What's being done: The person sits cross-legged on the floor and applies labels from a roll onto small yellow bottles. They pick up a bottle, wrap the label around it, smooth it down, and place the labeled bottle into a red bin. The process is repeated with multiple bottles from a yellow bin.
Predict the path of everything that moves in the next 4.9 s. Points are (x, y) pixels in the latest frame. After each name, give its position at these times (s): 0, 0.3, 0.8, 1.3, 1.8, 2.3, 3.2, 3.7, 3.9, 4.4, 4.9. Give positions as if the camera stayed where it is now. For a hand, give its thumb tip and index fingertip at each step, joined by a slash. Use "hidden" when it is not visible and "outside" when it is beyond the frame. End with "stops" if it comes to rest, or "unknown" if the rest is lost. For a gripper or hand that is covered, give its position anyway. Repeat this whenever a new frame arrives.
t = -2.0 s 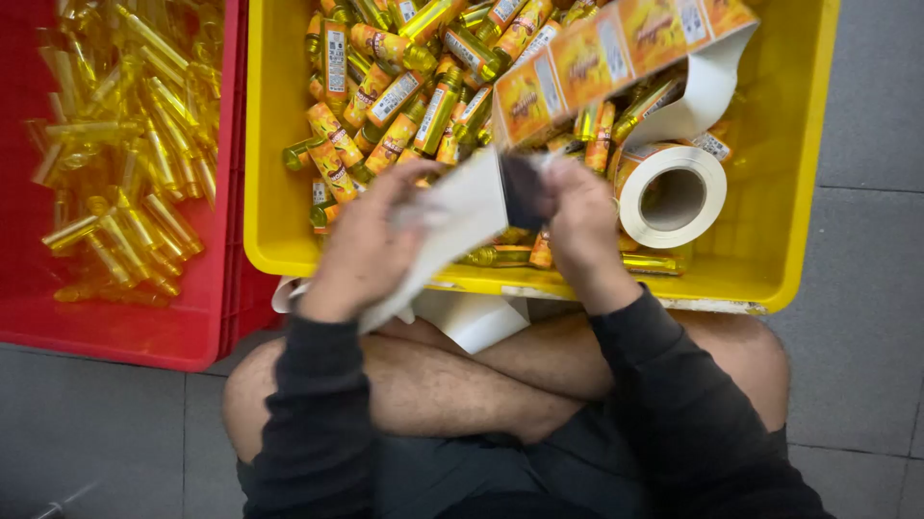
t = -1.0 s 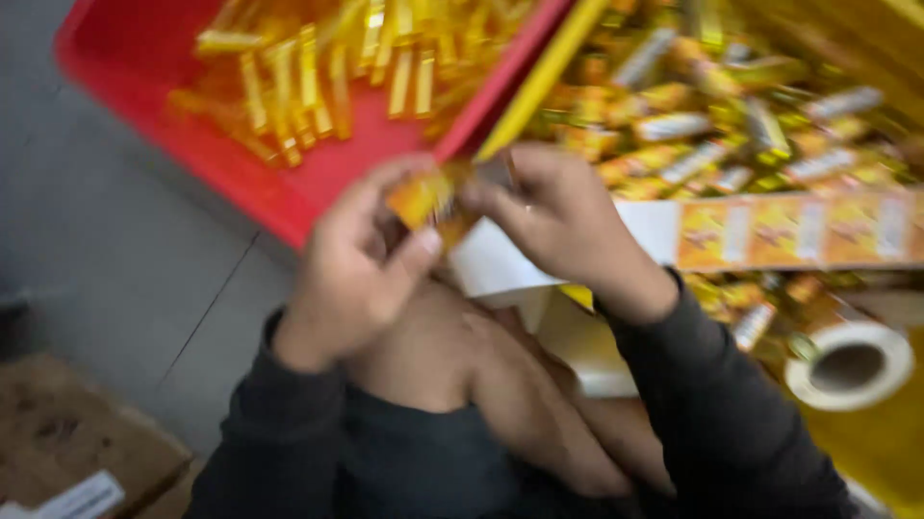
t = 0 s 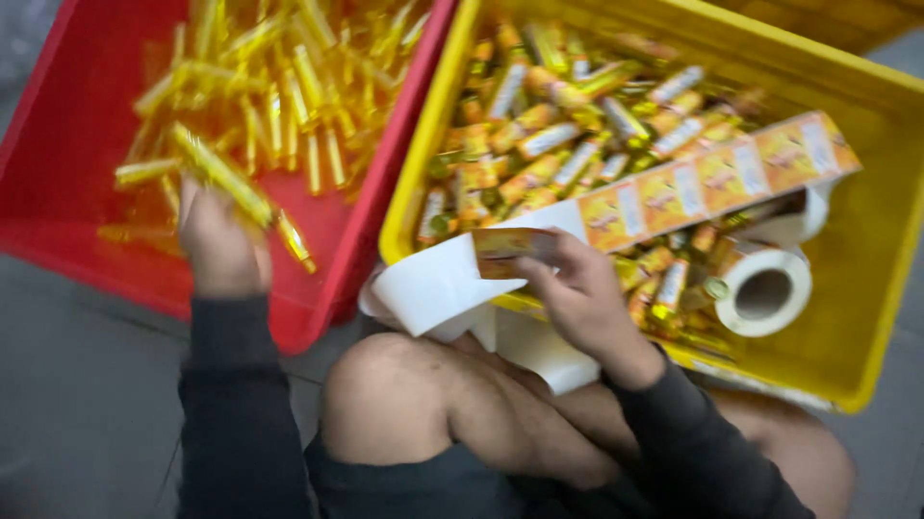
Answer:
orange sticker label: (515, 252) (674, 278) (697, 266) (712, 266) (708, 262) (713, 266) (653, 268) (661, 272) stops
small yellow bottle: (224, 176) (513, 234) (592, 222) (591, 228) (614, 226) (621, 228) (611, 243) (618, 248) (629, 250) (636, 251) (638, 251)
left hand: (230, 197)/(202, 154) (497, 255)/(494, 193) (605, 231)/(577, 200) (617, 253)/(582, 204) (631, 255)/(596, 208) (620, 247)/(606, 215) (591, 245)/(592, 217) (616, 248)/(620, 218) (631, 252)/(633, 222) (646, 259)/(647, 228) (645, 261)/(645, 228)
right hand: (525, 261)/(522, 262) (678, 285)/(673, 291) (699, 256)/(692, 267) (720, 256)/(714, 263) (721, 251)/(712, 258) (723, 249)/(716, 255) (659, 273)/(670, 259) (663, 274)/(672, 262) (657, 277)/(666, 265) (660, 276)/(667, 266) (660, 269)/(665, 260)

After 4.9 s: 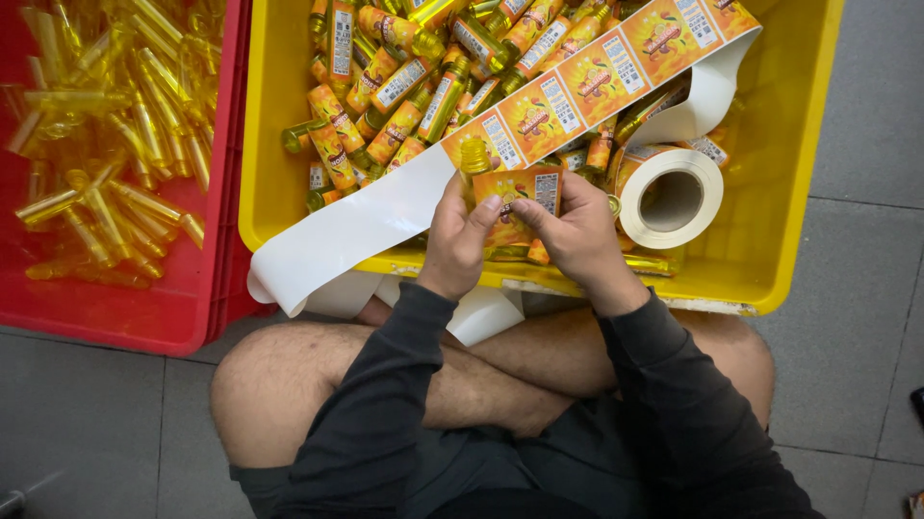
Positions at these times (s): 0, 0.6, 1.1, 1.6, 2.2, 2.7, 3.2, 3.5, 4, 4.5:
orange sticker label: (517, 202) (519, 190) (498, 168) (507, 150) (507, 152) (499, 146) (507, 152) (505, 154) (508, 162) (509, 165)
small yellow bottle: (484, 187) (489, 182) (474, 186) (488, 182) (495, 181) (490, 177) (496, 181) stops
left hand: (486, 197)/(493, 161) (511, 223)/(505, 176) (499, 202)/(481, 154) (495, 195)/(473, 159) (501, 196)/(480, 163) (489, 188)/(470, 161) (497, 191)/(477, 166) (497, 192)/(476, 162) (500, 191)/(476, 161) (495, 192)/(476, 170)
right hand: (520, 202)/(526, 191) (519, 191)/(528, 186) (495, 230)/(521, 142) (527, 194)/(562, 127) (511, 187)/(533, 141) (526, 175)/(539, 135) (518, 181)/(544, 132) (524, 180)/(538, 130) (521, 184)/(538, 130) (522, 187)/(537, 130)

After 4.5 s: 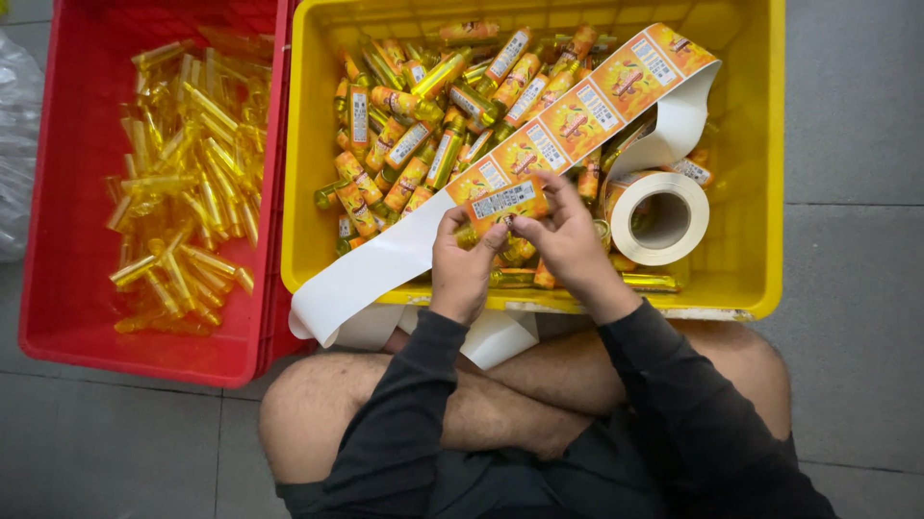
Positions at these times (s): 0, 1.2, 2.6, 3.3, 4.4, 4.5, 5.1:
strip of orange labels on white backing: (484, 176) (484, 176) (484, 176) (484, 176) (484, 176) (484, 176) (502, 197)
orange sticker label: (507, 203) (503, 206) (506, 216) (503, 213) (499, 219) (487, 218) (583, 120)
small yellow bottle: (502, 216) (498, 215) (498, 218) (494, 215) (490, 216) (479, 216) (580, 125)
orange sticker label: (479, 180) (479, 180) (479, 180) (479, 180) (479, 180) (479, 180) (497, 199)
left hand: (496, 227)/(478, 211) (494, 223)/(476, 210) (493, 228)/(471, 215) (485, 222)/(467, 214) (472, 225)/(464, 215) (460, 229)/(443, 201) (433, 250)/(408, 220)
right hand: (519, 221)/(528, 172) (520, 221)/(523, 174) (513, 227)/(524, 183) (525, 217)/(524, 185) (529, 210)/(525, 184) (520, 228)/(520, 197) (509, 226)/(522, 199)

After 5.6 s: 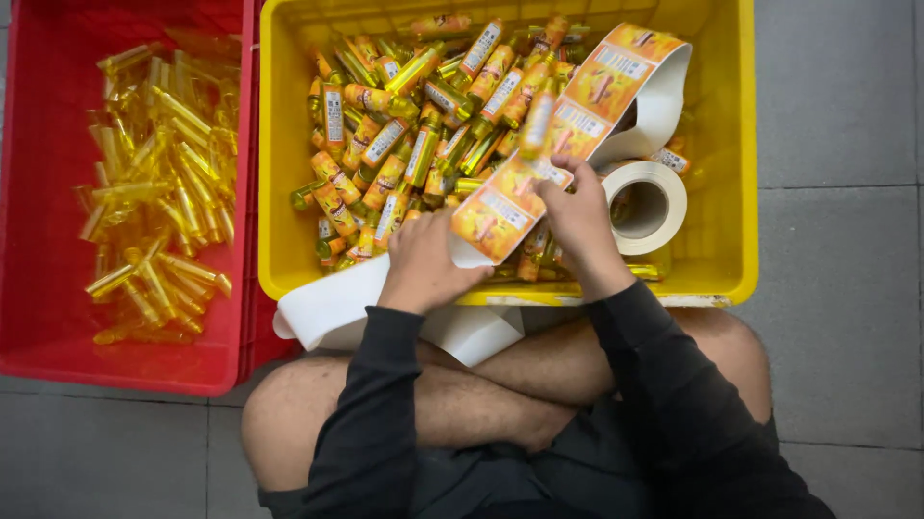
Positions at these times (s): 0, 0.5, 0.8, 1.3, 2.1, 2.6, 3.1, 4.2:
strip of orange labels on white backing: (494, 219) (476, 209) (467, 189) (474, 195) stops
orange sticker label: (494, 221) (475, 211) (462, 205) (531, 178) (275, 293) (98, 336) (90, 289) (531, 222)
small yellow bottle: (221, 281) (221, 281) (221, 281) (221, 281) (221, 281) (228, 302) (235, 320) (454, 211)
left hand: (493, 270)/(453, 211) (471, 235)/(461, 221) (463, 242)/(455, 190) (411, 244)/(415, 177) (280, 301)/(260, 280) (97, 367)/(51, 329) (241, 306)/(214, 291) (446, 213)/(441, 186)
right hand: (537, 185)/(552, 160) (469, 231)/(489, 190) (468, 231)/(470, 209) (563, 166)/(565, 178) (337, 297)/(327, 227) (119, 320)/(130, 312) (99, 272)/(112, 283) (537, 220)/(544, 203)

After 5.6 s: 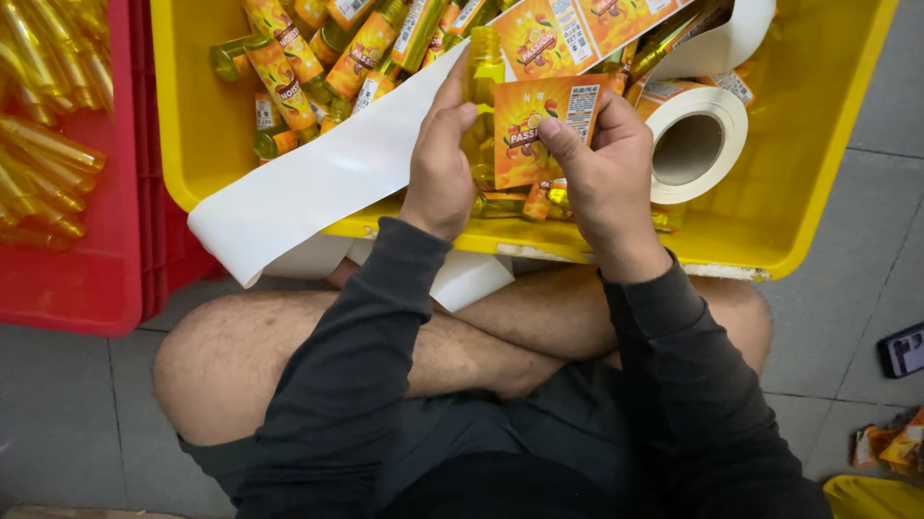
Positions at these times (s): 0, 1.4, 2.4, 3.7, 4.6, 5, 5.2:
orange sticker label: (546, 130) (533, 128) (534, 120) (521, 116) (504, 109) (498, 104) (500, 117)
small yellow bottle: (487, 108) (491, 110) (502, 107) (494, 105) (467, 100) (469, 88) (475, 100)
left hand: (468, 116)/(483, 48) (471, 112)/(492, 51) (519, 129)/(517, 62) (504, 84)/(512, 77) (451, 58)/(480, 66) (477, 78)/(478, 71) (457, 68)/(492, 76)
right hand: (547, 128)/(552, 111) (532, 131)/(545, 109) (533, 126)/(545, 103) (556, 87)/(543, 116) (525, 112)/(534, 91) (514, 127)/(541, 76) (510, 130)/(535, 83)

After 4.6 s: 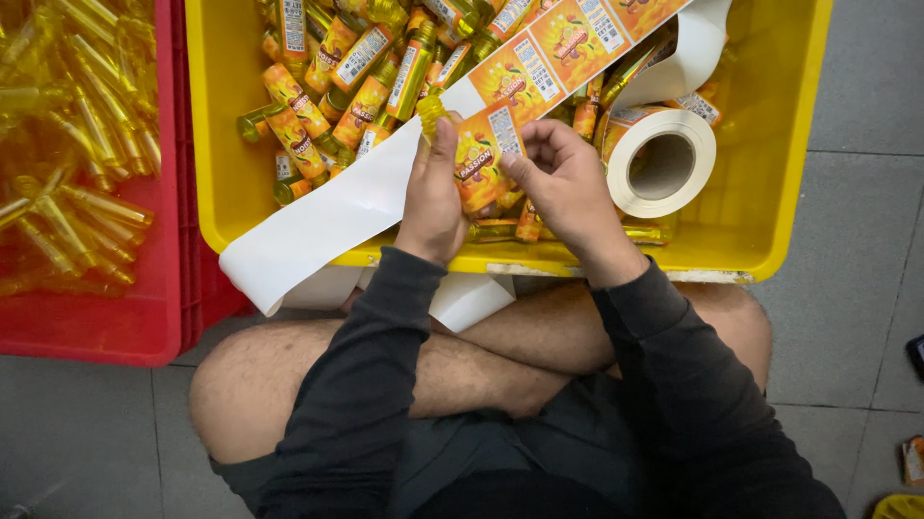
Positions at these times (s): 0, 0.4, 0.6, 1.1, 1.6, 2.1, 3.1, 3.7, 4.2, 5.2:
orange sticker label: (487, 156) (482, 152) (485, 163) (496, 144) (505, 141) (493, 149) (488, 163) (500, 152) (486, 169) (487, 165)
small yellow bottle: (450, 151) (453, 142) (459, 151) (473, 135) (482, 137) (475, 141) (471, 146) (481, 139) (469, 151) (474, 147)
left hand: (437, 120)/(463, 123) (462, 134)/(463, 127) (443, 127)/(475, 131) (463, 139)/(478, 122) (513, 175)/(500, 125) (487, 144)/(489, 116) (475, 152)/(485, 137) (493, 178)/(487, 125) (460, 146)/(476, 142) (492, 177)/(483, 131)
right hand: (505, 157)/(513, 139) (497, 170)/(517, 126) (495, 172)/(513, 132) (509, 153)/(526, 120) (523, 146)/(532, 120) (511, 155)/(517, 129) (506, 155)/(508, 157) (524, 144)/(523, 148) (497, 162)/(501, 165) (503, 162)/(502, 166)

